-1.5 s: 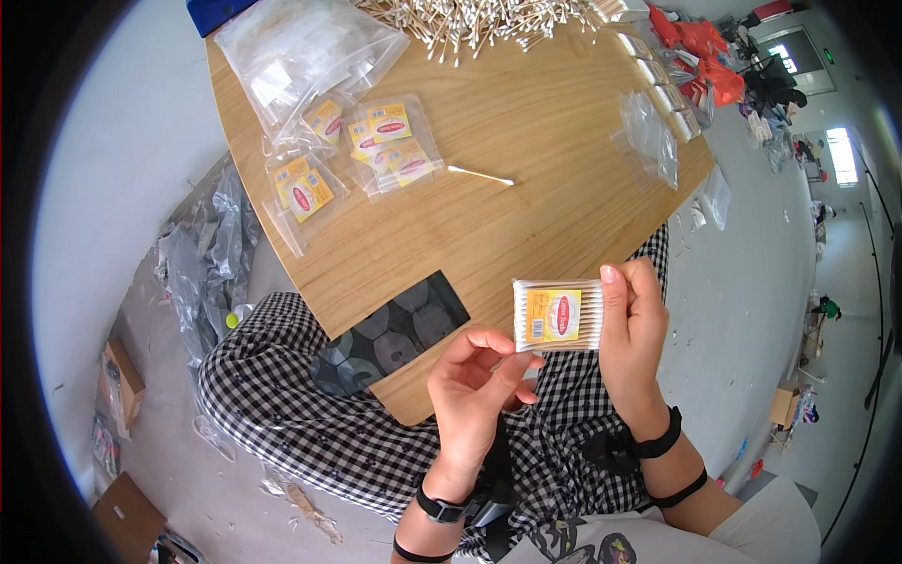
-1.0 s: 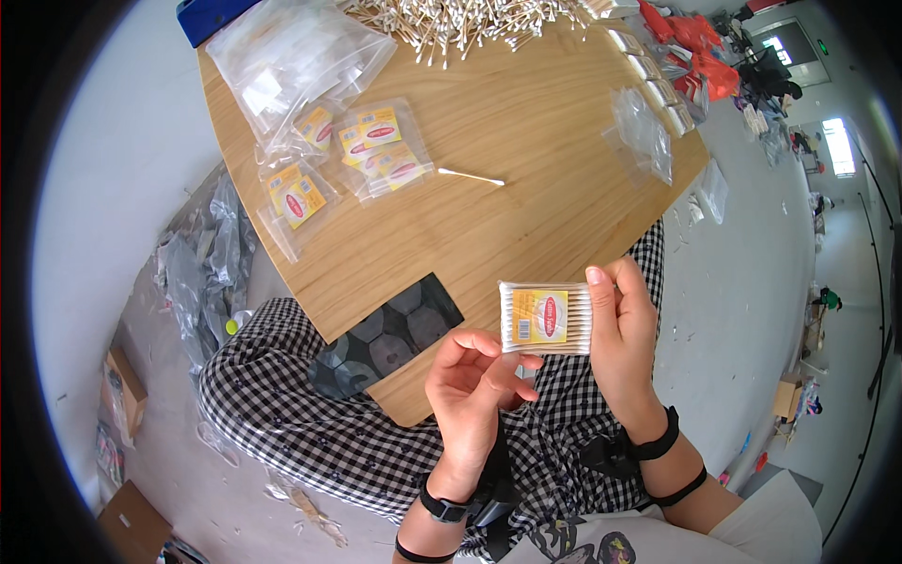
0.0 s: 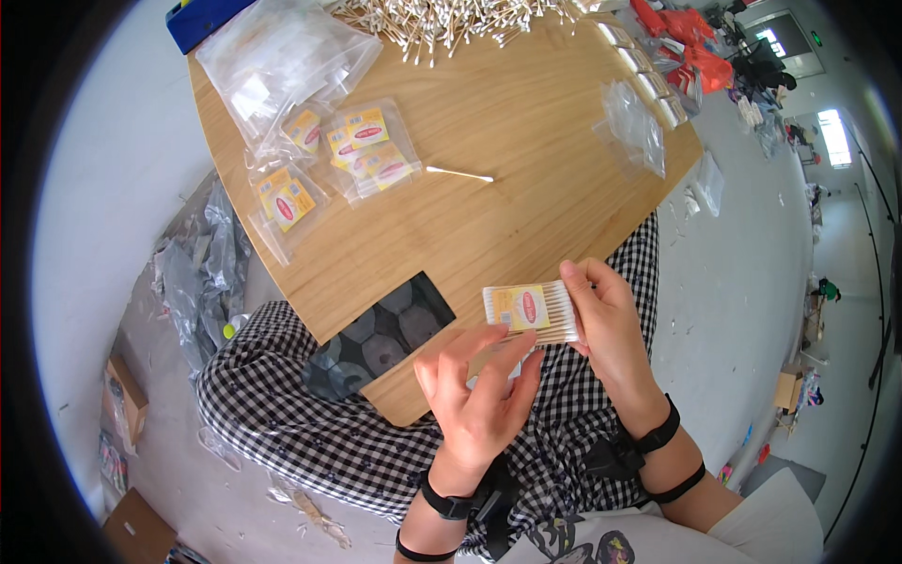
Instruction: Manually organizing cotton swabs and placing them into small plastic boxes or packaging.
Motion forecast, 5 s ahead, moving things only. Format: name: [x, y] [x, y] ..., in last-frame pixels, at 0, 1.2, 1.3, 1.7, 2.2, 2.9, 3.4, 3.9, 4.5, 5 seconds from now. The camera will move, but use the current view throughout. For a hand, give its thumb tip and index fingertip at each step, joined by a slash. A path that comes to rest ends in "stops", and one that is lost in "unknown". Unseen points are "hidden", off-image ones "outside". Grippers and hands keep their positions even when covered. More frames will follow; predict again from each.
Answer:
clear pack of cotton swabs with yellow label: [531, 312] [533, 326] [532, 326] [522, 334] [529, 336] [535, 336] [548, 334] [539, 341] [541, 337] [514, 339]
left hand: [526, 355]/[527, 335] [530, 367]/[539, 359] [526, 365]/[536, 358] [525, 368]/[526, 363] [535, 371]/[534, 364] [538, 369]/[536, 358] [544, 379]/[557, 359] [556, 376]/[527, 325] [541, 367]/[531, 329] [512, 360]/[497, 322]
right hand: [573, 257]/[566, 292] [560, 281]/[576, 289] [555, 285]/[573, 291] [538, 296]/[561, 299] [542, 299]/[566, 300] [545, 298]/[565, 299] [563, 278]/[573, 288] [573, 275]/[578, 284] [570, 273]/[562, 290] [566, 327]/[558, 316]

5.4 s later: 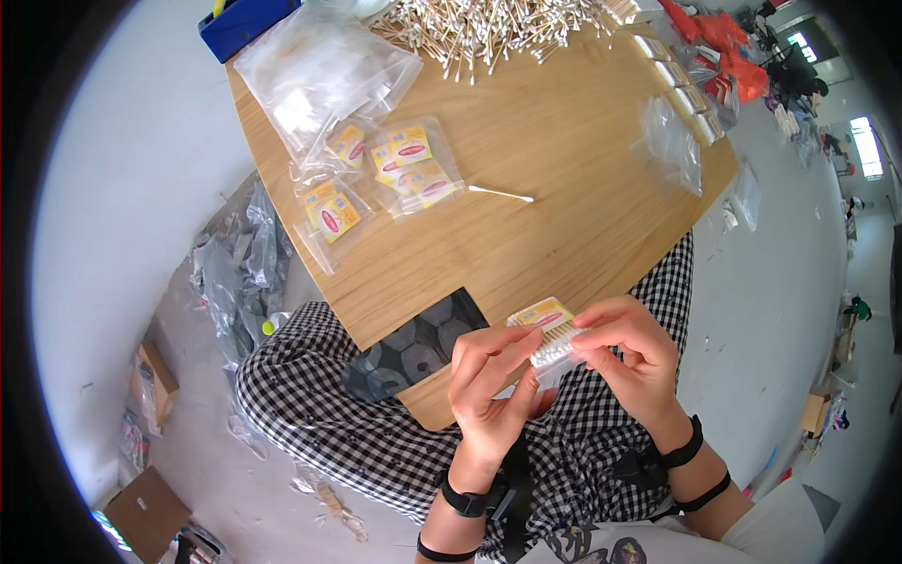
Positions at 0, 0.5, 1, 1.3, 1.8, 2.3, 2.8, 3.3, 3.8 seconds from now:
clear pack of cotton swabs with yellow label: [547, 333] [546, 313] [568, 312] [549, 315] [559, 329] [553, 329] [554, 325] [560, 320] [564, 313]
left hand: [542, 367]/[534, 336] [538, 340]/[535, 314] [553, 333]/[570, 313] [542, 343]/[549, 329] [552, 339]/[549, 322] [552, 331]/[546, 318] [529, 341]/[531, 323] [542, 335]/[539, 321] [556, 336]/[543, 305]
right hand: [582, 350]/[580, 343] [577, 320]/[565, 307] [581, 308]/[574, 304] [570, 325]/[567, 322] [583, 316]/[568, 309] [571, 320]/[559, 309] [573, 318]/[559, 308] [585, 311]/[572, 311] [595, 304]/[588, 300]

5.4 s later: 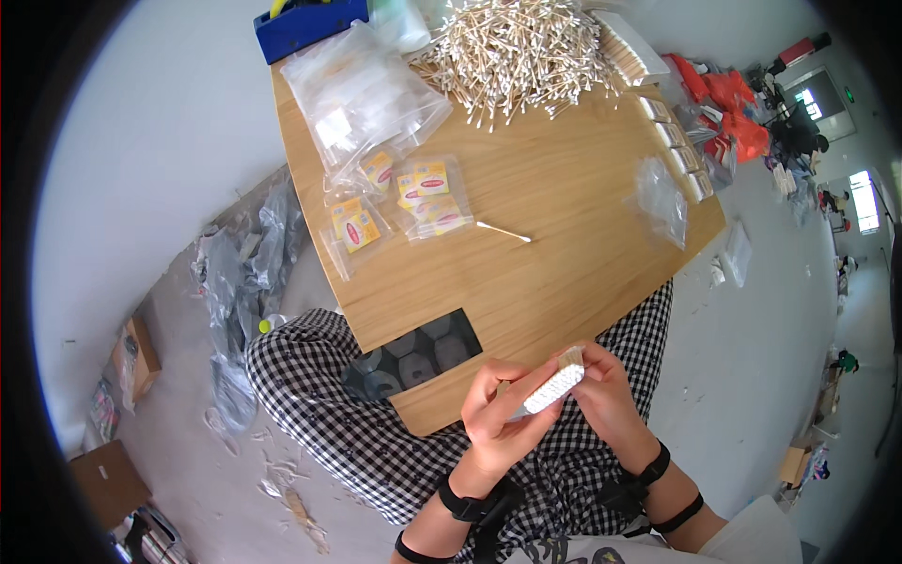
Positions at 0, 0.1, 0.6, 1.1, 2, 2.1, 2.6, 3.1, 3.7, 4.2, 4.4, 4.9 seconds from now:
clear pack of cotton swabs with yellow label: [554, 384] [555, 383] [639, 389] [671, 381] [552, 375] [554, 376] [558, 373] [559, 368] [555, 362] [542, 349] [569, 337] [709, 192]
left hand: [557, 394]/[552, 362] [563, 393]/[557, 366] [625, 419]/[617, 375] [657, 412]/[662, 367] [545, 376]/[543, 365] [547, 377]/[545, 366] [561, 375]/[549, 365] [564, 379]/[564, 355] [557, 370]/[561, 352] [538, 347]/[543, 336] [572, 343]/[573, 320] [451, 402]/[449, 392]
right hand: [564, 373]/[559, 357] [570, 372]/[565, 356] [703, 375]/[696, 364] [733, 366]/[729, 353] [576, 371]/[576, 369] [578, 373]/[578, 368] [578, 370]/[571, 366] [573, 379]/[566, 357] [576, 364]/[571, 355] [572, 347]/[563, 333] [586, 351]/[579, 331] [718, 202]/[720, 190]

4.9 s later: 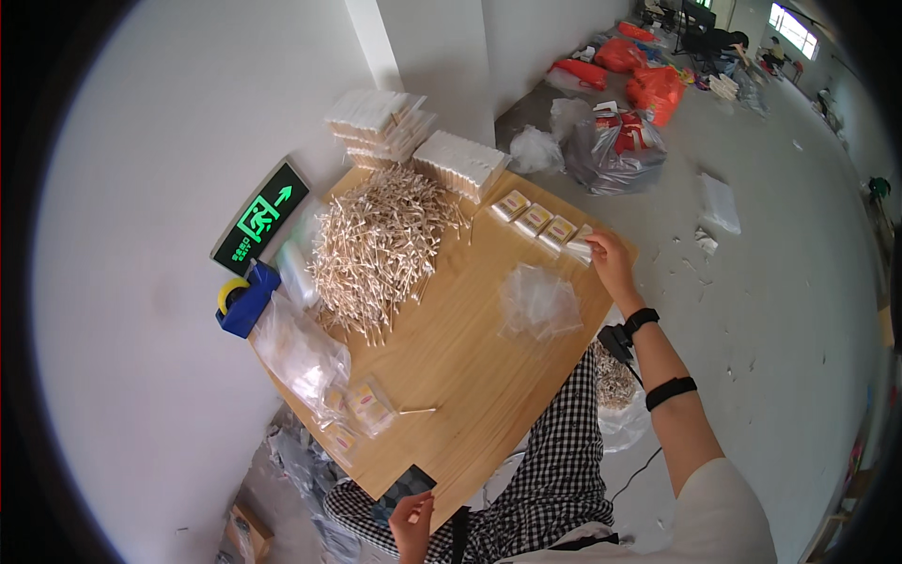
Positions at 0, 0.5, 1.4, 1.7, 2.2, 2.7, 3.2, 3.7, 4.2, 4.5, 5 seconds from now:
small clear zip bag: [366, 400] [366, 400] [366, 400] [369, 396] [380, 465] [391, 476] [375, 469] [414, 485] [393, 485] [385, 500] [399, 512]
small clear zip bag with label inside: [376, 415] [376, 415] [376, 415] [376, 403] [397, 457] [412, 476] [373, 416] stops
small yellow label card with white back: [365, 398] [365, 398] [365, 398] [366, 394] [376, 467] [384, 470] [380, 468] [414, 488] [391, 483] [381, 499] [397, 513]
left hand: [428, 502]/[427, 496] [429, 513]/[428, 509] outside outside [423, 514]/[416, 500] [411, 476]/[416, 466] [382, 461]/[388, 462] [435, 493]/[438, 486] [425, 495]/[429, 491] [425, 499]/[429, 497] [440, 506]/[399, 486]
right hand: [592, 250]/[587, 239] [567, 317]/[573, 297] [438, 410]/[420, 401] [400, 411]/[388, 405] [410, 442]/[410, 431] [428, 476]/[423, 475] [415, 436]/[394, 419] [436, 481]/[426, 457] [434, 501]/[421, 489] [431, 501]/[426, 493] [438, 497]/[434, 490]

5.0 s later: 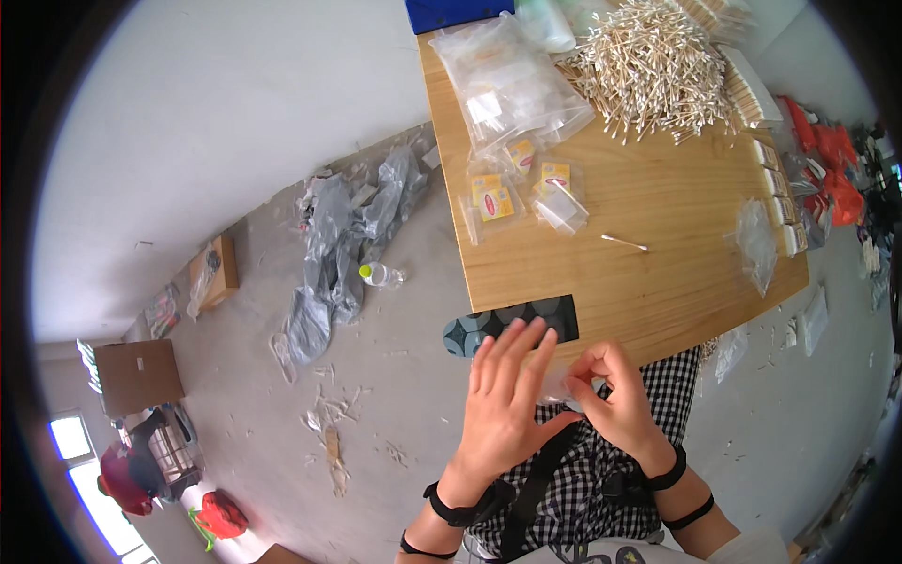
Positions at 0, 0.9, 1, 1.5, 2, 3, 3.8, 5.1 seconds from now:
small clear zip bag: [557, 385] [548, 396] [545, 395] [459, 386] [431, 376] [436, 353] [453, 343] [484, 343]
small yellow label card with white back: [557, 385] [549, 396] [547, 395] [555, 366] [632, 327] [648, 333] [644, 333] [703, 265]
left hand: [566, 396]/[556, 336] [559, 403]/[558, 343] [561, 403]/[557, 343] [483, 383]/[464, 349] [463, 378]/[435, 355] [436, 349]/[432, 335] [468, 371]/[448, 299] [491, 363]/[487, 298]
right hand: [570, 382]/[574, 368] [559, 397]/[569, 386] [557, 396]/[568, 387] [567, 364]/[577, 362] [641, 326]/[650, 327] [655, 334]/[664, 336] [651, 334]/[658, 335] [688, 265]/[700, 245]

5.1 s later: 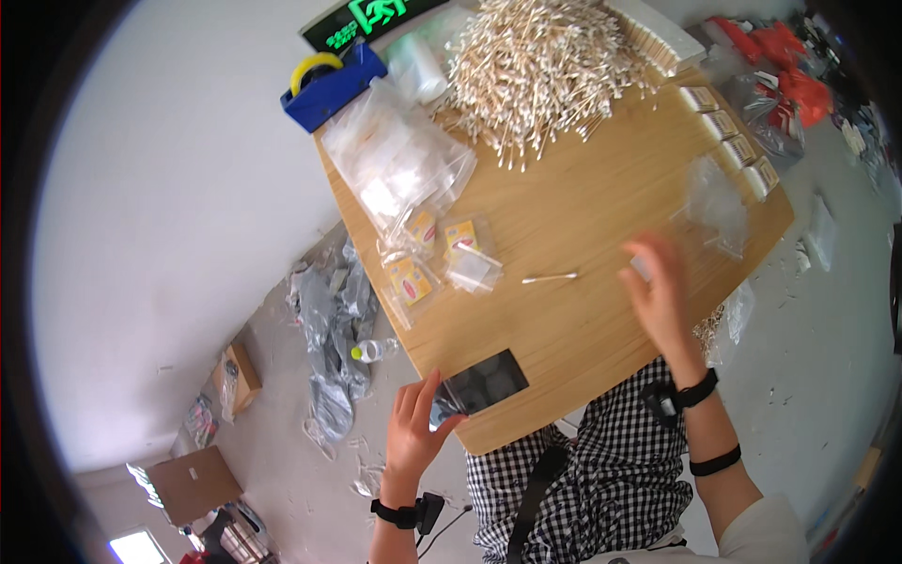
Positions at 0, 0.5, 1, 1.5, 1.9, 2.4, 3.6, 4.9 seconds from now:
single wooden cotton swab: [550, 278] [553, 256] [566, 263] [566, 263] [566, 263] hidden hidden hidden
handful of loose cotton swabs: hidden hidden hidden [538, 61] [554, 146] [531, 212] [539, 216] [575, 175]
left hand: [464, 419]/[437, 370] [550, 317]/[534, 281] [562, 297]/[542, 262] [566, 302]/[544, 265] [564, 297]/[541, 262] [568, 288]/[530, 253] [568, 273]/[554, 262] [548, 325]/[550, 308]
right hand: [629, 271]/[633, 248] [575, 264]/[571, 262] [575, 92]/[587, 45] [528, 74]/[524, 45] [555, 165]/[561, 128] [552, 252]/[549, 201] [599, 294]/[593, 288] [599, 235]/[566, 216]

